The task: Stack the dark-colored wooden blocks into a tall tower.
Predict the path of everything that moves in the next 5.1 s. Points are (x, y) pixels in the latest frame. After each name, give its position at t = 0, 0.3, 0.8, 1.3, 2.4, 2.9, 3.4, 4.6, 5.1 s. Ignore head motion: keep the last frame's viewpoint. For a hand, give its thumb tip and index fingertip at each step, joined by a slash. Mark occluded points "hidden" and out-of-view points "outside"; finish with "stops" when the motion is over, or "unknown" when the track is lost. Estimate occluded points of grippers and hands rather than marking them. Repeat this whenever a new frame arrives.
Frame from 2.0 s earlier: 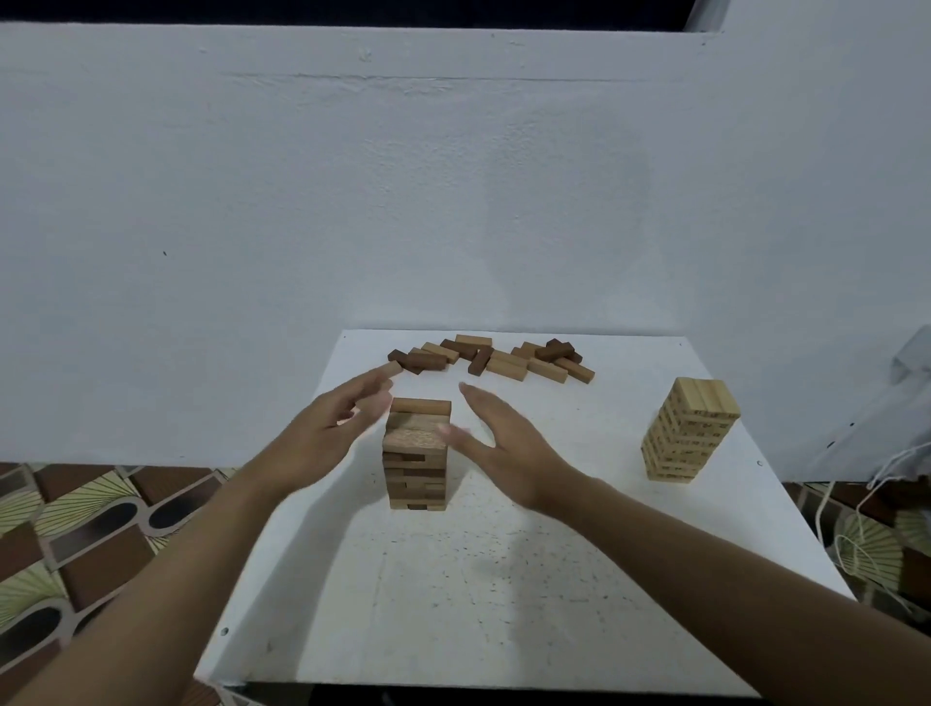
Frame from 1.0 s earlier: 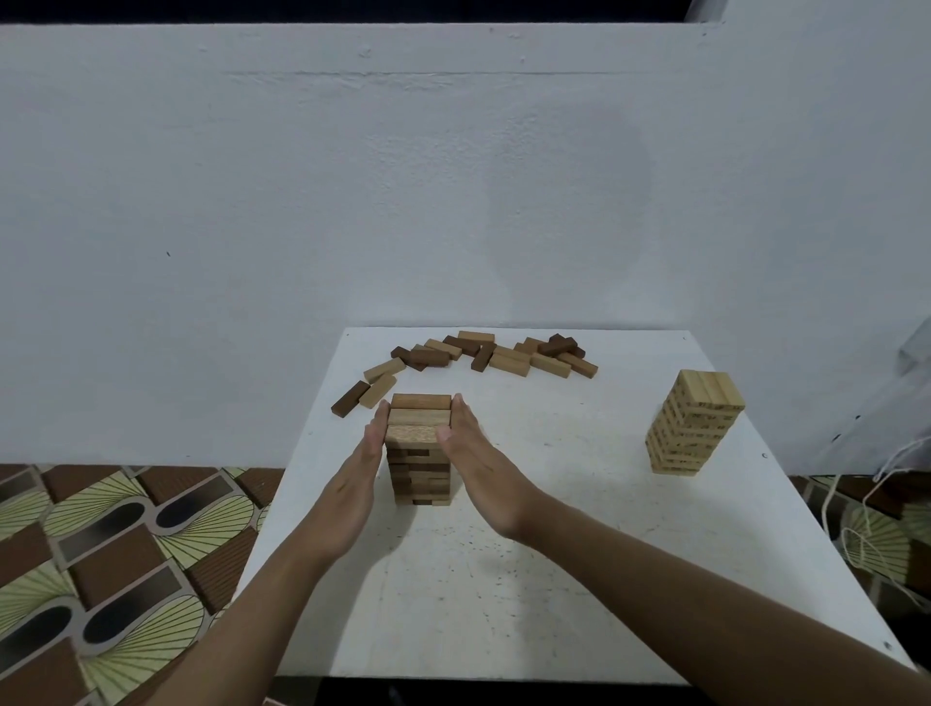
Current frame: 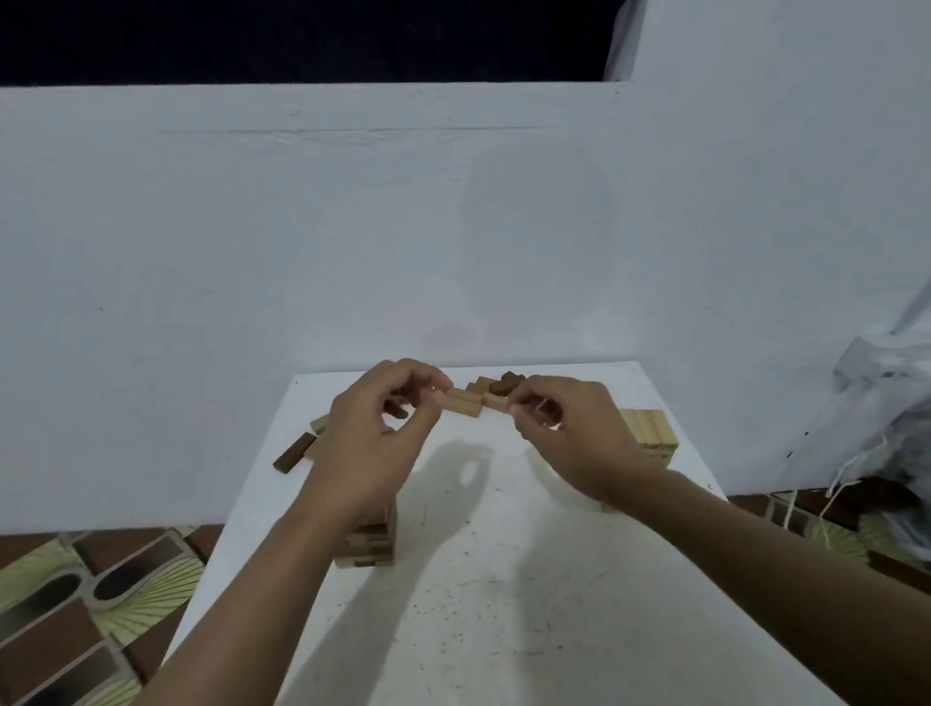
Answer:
dark brown wooden block: (506, 384) (506, 384) (506, 384) (506, 384) (503, 450) (491, 463) (479, 498) (478, 555) (477, 555)
light tan wooden block: (496, 402) (496, 402) (496, 402) hidden hidden hidden hidden (496, 553) (496, 553)
reddish brown wooden block: (532, 401) (532, 401) (532, 401) (532, 399) (537, 400) (515, 403) (509, 454) (516, 555) (516, 554)
left hand: (437, 393)/(450, 392) (490, 370)/(500, 377) (502, 401)/(517, 381) (515, 424)/(526, 411) (504, 468)/(512, 458) (498, 485)/(506, 466) (500, 533)/(495, 513) (492, 577)/(495, 542) (498, 586)/(499, 536)
right hand: (516, 410)/(508, 420) (578, 353)/(574, 365) (599, 357)/(592, 367) (571, 410)/(541, 400) (547, 399)/(541, 402) (534, 409)/(518, 408) (530, 469)/(520, 478) (507, 591)/(512, 549) (504, 589)/(502, 549)

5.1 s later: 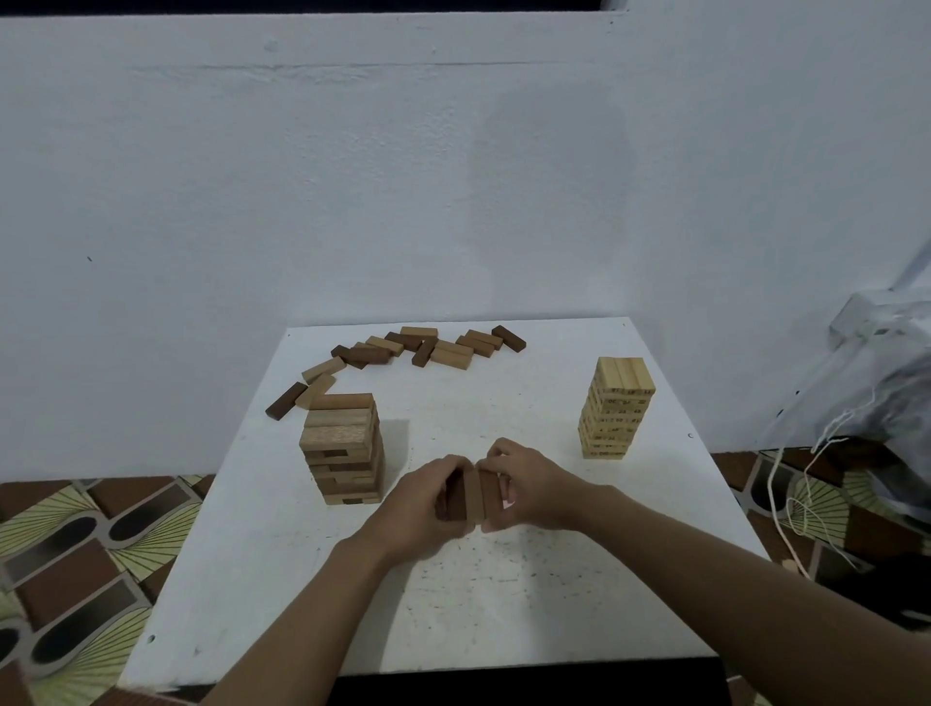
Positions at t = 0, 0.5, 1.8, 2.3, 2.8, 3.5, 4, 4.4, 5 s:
dark brown wooden block: (455, 496) (459, 464) (311, 411) stops
light tan wooden block: (473, 495) (476, 463) (333, 411) stops
reddish brown wooden block: (492, 495) (494, 461) (355, 409) stops
tan wooden block: (316, 389) (316, 389) (316, 389) (316, 389) (316, 389) (320, 394) (322, 397) (313, 420) (293, 493)
tan wooden block: (449, 360) (449, 360) (449, 360) (449, 360) (449, 360) (449, 360) (443, 355) (439, 368) (443, 439)
tan wooden block: (454, 349) (454, 349) (454, 349) (454, 349) (454, 349) (454, 349) (448, 347) (447, 359) (460, 432)
left hand: (473, 524)/(476, 479) (486, 490)/(480, 440) (323, 445)/(337, 373) (325, 448)/(334, 373) (325, 451)/(334, 375) (299, 408)/(319, 380) (299, 412)/(319, 404) (294, 424)/(310, 420) (288, 510)/(297, 506)
right hand: (479, 527)/(479, 492) (476, 497)/(470, 435) (323, 437)/(348, 403) (334, 448)/(352, 377) (333, 449)/(350, 378) (434, 393)/(437, 373) (446, 381)/(451, 358) (442, 388)/(443, 368) (452, 468)/(443, 434)

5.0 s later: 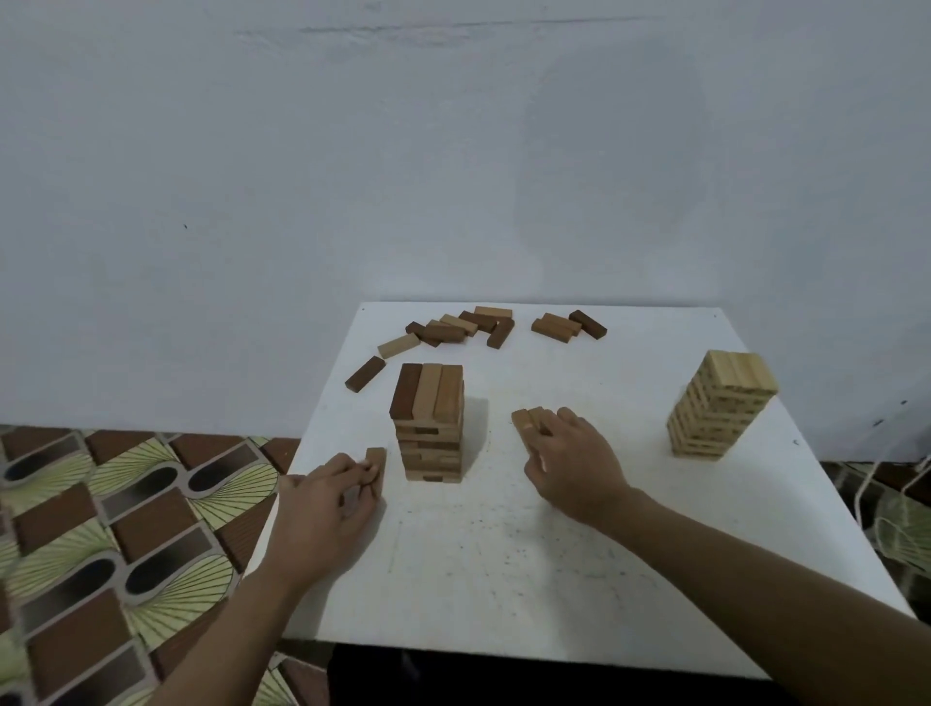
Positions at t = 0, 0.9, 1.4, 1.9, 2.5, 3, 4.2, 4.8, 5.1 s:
tan wooden block: (374, 467) (511, 539) (534, 510) (537, 506) (557, 505) (557, 507) (579, 511) (460, 383) (427, 383)
tan wooden block: (524, 425) (532, 511) (552, 504) (551, 493) (558, 489) (560, 489) (580, 489) (463, 362) (430, 364)
tan wooden block: (541, 419) (552, 499) (572, 499) (566, 484) (561, 473) (561, 473) (581, 469) (467, 343) (434, 347)
left hand: (375, 484)/(380, 481) (528, 588)/(522, 547) (562, 542)/(539, 490) (552, 524)/(534, 509) (558, 509)/(538, 466) (560, 515)/(534, 449) (588, 522)/(569, 447) (456, 407)/(461, 281) (419, 401)/(425, 297)
right hand: (535, 457)/(525, 421) (552, 504)/(532, 497) (570, 515)/(536, 480) (549, 522)/(567, 498) (561, 524)/(562, 481) (563, 525)/(560, 481) (591, 532)/(581, 462) (473, 411)/(472, 349) (438, 400)/(447, 357)

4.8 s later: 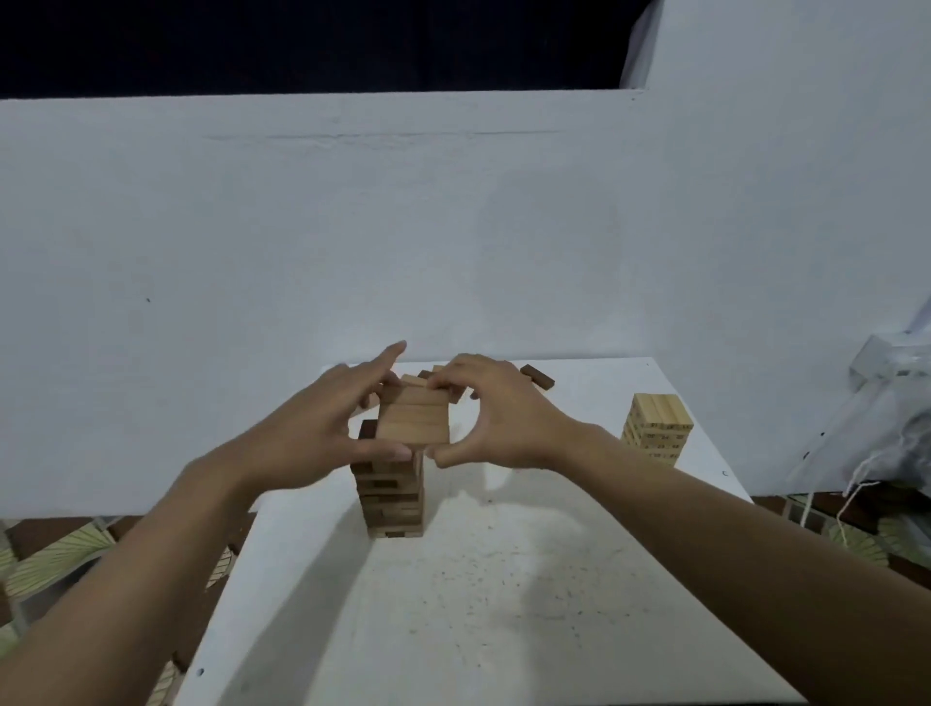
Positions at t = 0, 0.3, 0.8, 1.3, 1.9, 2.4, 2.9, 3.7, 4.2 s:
tan wooden block: (412, 432) (382, 435) (381, 448) stops
tan wooden block: (415, 413) (386, 418) (384, 431) stops
tan wooden block: (417, 396) (389, 402) (386, 418) stops
dark brown wooden block: (327, 435) (327, 435) (327, 435) (327, 435) (327, 435) hidden hidden hidden (320, 467)
light tan wooden block: (359, 406) (359, 406) (359, 406) (359, 406) (359, 406) (359, 406) (366, 403) (342, 435) (339, 443)
dark brown wooden block: (402, 393) (402, 393) (402, 393) (402, 393) (402, 393) (402, 393) (402, 392) (433, 418) (455, 435)
left hand: (408, 453)/(410, 342) (375, 451)/(380, 357) (378, 467)/(379, 372) (369, 473)/(376, 377) (345, 427)/(354, 397) (339, 449)/(337, 423) (348, 430)/(362, 400) (340, 482)/(343, 442) (333, 483)/(340, 453)
right hand: (424, 456)/(423, 401) (393, 450)/(401, 410) (383, 464)/(397, 414) (388, 478)/(391, 399) (411, 416)/(419, 403) (450, 422)/(451, 422) (419, 414)/(415, 384) (422, 421)/(417, 409) (474, 452)/(439, 442)

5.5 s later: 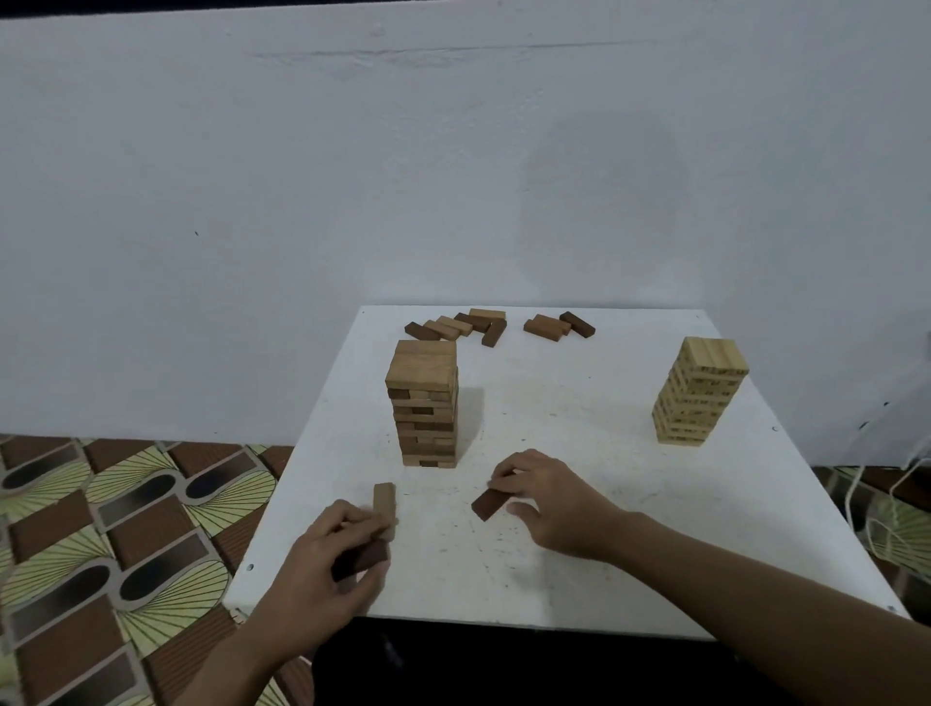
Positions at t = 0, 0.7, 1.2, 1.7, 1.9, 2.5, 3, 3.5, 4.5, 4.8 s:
dark brown wooden block: (361, 558) (507, 524) (499, 522) (528, 510) (533, 512) (540, 491) (545, 486) (561, 426) (443, 354) (442, 354)
light tan wooden block: (384, 508) (491, 501) (492, 502) (513, 499) (517, 498) (523, 489) (527, 489) (538, 427) (421, 352) (420, 352)
dark brown wooden block: (492, 501) (517, 487) (510, 485) (506, 480) (503, 481) (504, 490) (509, 490) (515, 430) (402, 350) (401, 352)
left hand: (388, 568)/(399, 524) (530, 541)/(529, 506) (484, 538)/(477, 475) (499, 532)/(507, 495) (495, 504)/(504, 490) (529, 517)/(523, 467) (534, 517)/(528, 460) (544, 467)/(542, 397) (413, 379)/(434, 326) (413, 381)/(432, 327)
right hand: (504, 501)/(486, 480) (529, 482)/(509, 478) (495, 530)/(497, 485) (526, 502)/(516, 441) (523, 523)/(537, 474) (532, 527)/(523, 470) (532, 518)/(521, 469) (544, 468)/(529, 397) (417, 377)/(430, 345) (417, 377)/(426, 343)

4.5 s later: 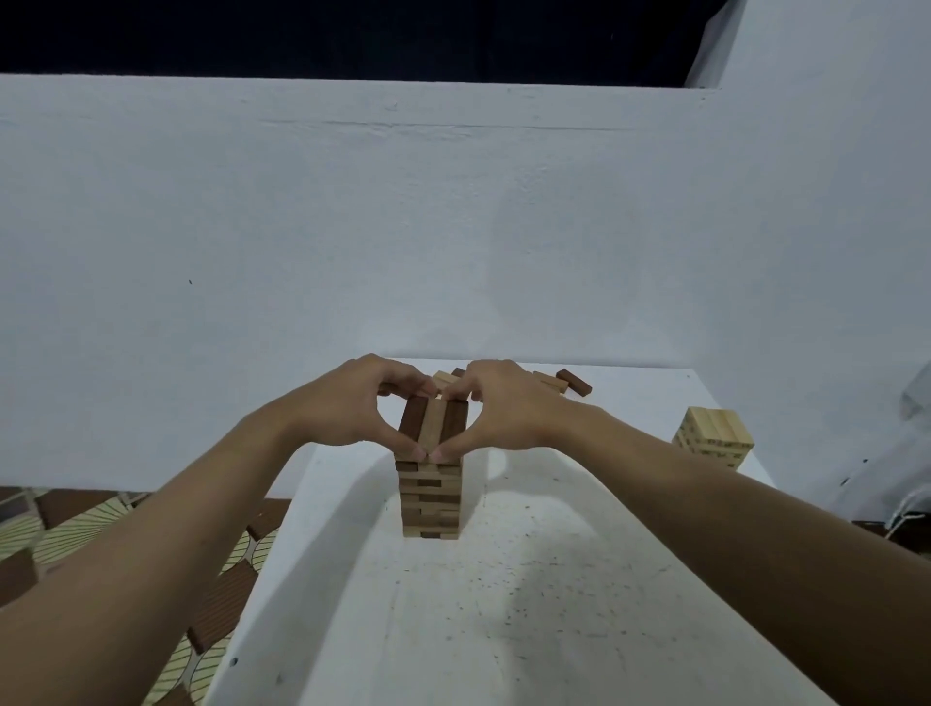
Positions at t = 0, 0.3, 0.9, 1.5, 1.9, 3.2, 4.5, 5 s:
dark brown wooden block: (423, 390) (423, 390) (423, 390) (423, 390) (423, 390) (417, 403) (368, 477) (363, 582)
tan wooden block: (440, 386) (440, 386) (440, 386) (440, 386) (440, 386) (440, 386) (369, 460) (355, 566)
brown wooden block: (495, 393) (495, 393) (495, 393) (495, 393) (495, 393) (494, 398) (498, 463) (518, 543)
left hand: (423, 454)/(444, 396) (423, 455)/(442, 397) (417, 468)/(438, 386) (414, 470)/(432, 385) (388, 366)/(405, 363) (403, 401)/(429, 395) (378, 476)/(364, 469) (389, 582)/(352, 566)
right hand: (429, 453)/(440, 416) (429, 453)/(436, 414) (441, 471)/(435, 389) (442, 474)/(439, 375) (494, 383)/(490, 390) (501, 420)/(485, 402) (507, 473)/(501, 467) (508, 557)/(515, 552)

